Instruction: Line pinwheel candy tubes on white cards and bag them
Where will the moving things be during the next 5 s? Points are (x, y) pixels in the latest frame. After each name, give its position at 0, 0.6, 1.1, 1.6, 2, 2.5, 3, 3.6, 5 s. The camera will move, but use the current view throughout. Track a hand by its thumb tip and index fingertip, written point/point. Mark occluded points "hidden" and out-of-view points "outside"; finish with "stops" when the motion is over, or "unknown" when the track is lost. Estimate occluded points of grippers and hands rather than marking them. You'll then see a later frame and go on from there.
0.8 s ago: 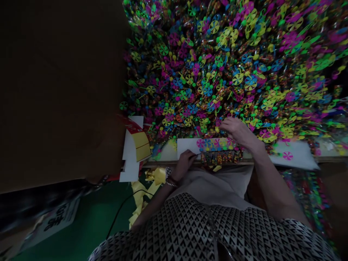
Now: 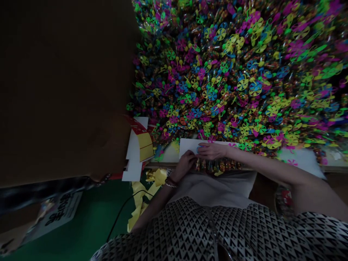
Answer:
yellow pinwheel candy tube: hidden hidden hidden (180, 127) (185, 129) (191, 151) (193, 152) (189, 153) (193, 154)
left hand: (195, 159)/(198, 159) (193, 156)/(193, 157) (193, 156)/(193, 157) (193, 156)/(193, 157) (193, 156)/(193, 157) (191, 156)/(192, 157) (192, 156)/(193, 157) (189, 156)/(191, 158) (189, 156)/(191, 157)
right hand: (203, 155)/(197, 158) (190, 125)/(184, 122) (183, 128)/(183, 125) (182, 130)/(180, 126) (189, 136)/(185, 127) (195, 157)/(192, 148) (196, 157)/(197, 148) (191, 159)/(190, 153) (192, 166)/(194, 160)

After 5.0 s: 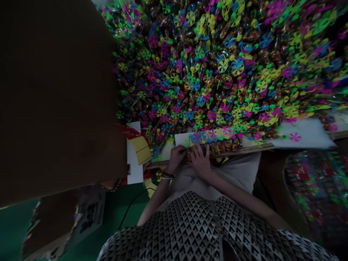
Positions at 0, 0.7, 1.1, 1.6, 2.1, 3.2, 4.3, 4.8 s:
white card lined with pinwheel candy tubes: (209, 142) (208, 144) (210, 142) (281, 154) (207, 144) (201, 144) (202, 144) (207, 144)
left hand: (185, 151)/(187, 152) (185, 150)/(187, 151) (184, 150)/(186, 151) (204, 156)/(206, 154) (172, 150)/(173, 146) (167, 120)/(169, 119) (195, 143)/(197, 140) (226, 139)/(227, 139)
right hand: (188, 159)/(190, 154) (219, 151)/(219, 146) (243, 138)/(239, 139) (322, 148)/(308, 145) (184, 147)/(183, 145) (186, 113)/(185, 113) (225, 130)/(227, 123) (238, 134)/(242, 125)

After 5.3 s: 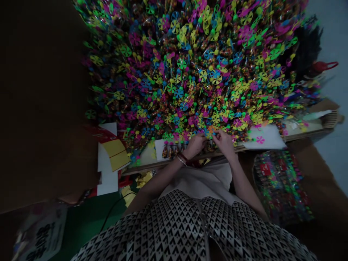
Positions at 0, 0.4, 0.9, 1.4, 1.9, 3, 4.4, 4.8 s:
blue pinwheel candy tube: (211, 135) (210, 134) (202, 132) hidden hidden hidden hidden hidden
pink pinwheel candy tube: hidden hidden hidden (199, 110) (208, 140) hidden hidden hidden
left hand: (206, 141)/(207, 143) (205, 142)/(206, 144) (203, 143)/(203, 143) (187, 127)/(184, 119) (211, 152)/(209, 141) (188, 126)/(191, 125) (208, 153)/(206, 142) (207, 156)/(206, 145)
right hand: (213, 135)/(214, 135) (210, 134)/(213, 136) (200, 124)/(199, 123) (196, 113)/(194, 106) (207, 132)/(206, 131) (200, 124)/(202, 123) (199, 128)/(198, 130) (198, 130)/(198, 130)

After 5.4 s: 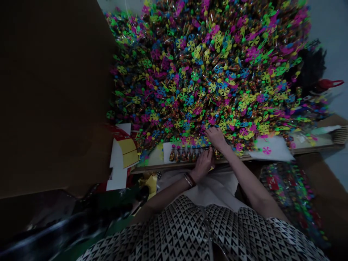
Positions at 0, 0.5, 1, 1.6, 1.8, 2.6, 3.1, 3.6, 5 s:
blue pinwheel candy tube: hidden (188, 124) (209, 135) (206, 147) (206, 149) hidden hidden hidden hidden
yellow pinwheel candy tube: hidden hidden hidden hidden hidden hidden (174, 131) (199, 142) hidden
left hand: (213, 158)/(213, 148) (183, 140)/(184, 133) (197, 150)/(198, 137) (207, 152)/(207, 156) (207, 153)/(208, 157) (177, 128)/(177, 125) (172, 129)/(172, 132) (203, 163)/(201, 154) (178, 145)/(180, 139)
right hand: (206, 133)/(206, 133) (186, 123)/(188, 124) (208, 128)/(212, 131) (204, 145)/(203, 142) (203, 145)/(202, 143) (190, 132)/(190, 133) (177, 139)/(175, 127) (196, 142)/(197, 139) (191, 121)/(186, 118)

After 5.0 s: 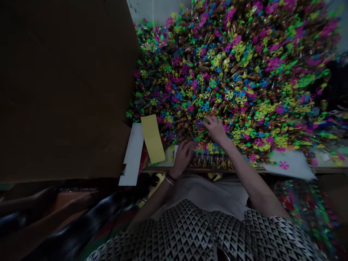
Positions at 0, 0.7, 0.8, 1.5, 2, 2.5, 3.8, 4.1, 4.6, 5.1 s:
blue pinwheel candy tube: (203, 123) (210, 150) (211, 151) (204, 151) (204, 150) hidden hidden hidden hidden hidden
left hand: (192, 148)/(194, 142) (197, 157)/(198, 153) (200, 156)/(201, 154) (199, 153)/(201, 154) (199, 153)/(200, 156) (198, 154)/(198, 153) (191, 155)/(192, 155) (190, 155)/(192, 155) (178, 140)/(177, 138) (179, 131)/(179, 129)
right hand: (206, 126)/(201, 122) (209, 153)/(210, 147) (211, 155)/(211, 151) (207, 151)/(207, 149) (206, 151)/(207, 149) (204, 152)/(206, 150) (199, 158)/(200, 150) (198, 158)/(200, 150) (200, 148)/(198, 143) (187, 129)/(185, 121)

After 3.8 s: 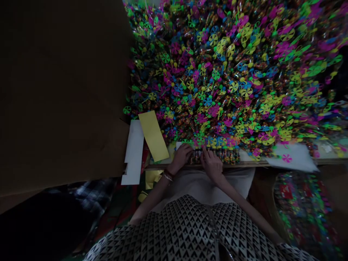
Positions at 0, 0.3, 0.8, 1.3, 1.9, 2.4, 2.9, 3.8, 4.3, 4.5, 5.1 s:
pinwheel candy tube: hidden hidden hidden (184, 124) (203, 141) (197, 150) (196, 150) hidden hidden hidden hidden
green pinwheel candy tube: hidden hidden hidden hidden hidden hidden (176, 136) (182, 141) (188, 149) (187, 148) (190, 146)
left hand: (194, 152)/(194, 152) (193, 152)/(194, 152) (179, 137)/(179, 135) (181, 127)/(180, 125) (193, 137)/(192, 138) (194, 152)/(196, 152) (182, 138)/(179, 137) (179, 136)/(176, 141) (187, 153)/(188, 149) stops
right hand: (203, 154)/(203, 146) (201, 155)/(202, 146) (203, 144)/(201, 139) (190, 125)/(187, 117) (207, 146)/(207, 142) (197, 159)/(197, 155) (200, 156)/(199, 152) (191, 158)/(190, 148) (195, 159)/(198, 150) (191, 157)/(192, 149) (231, 113)/(224, 107)

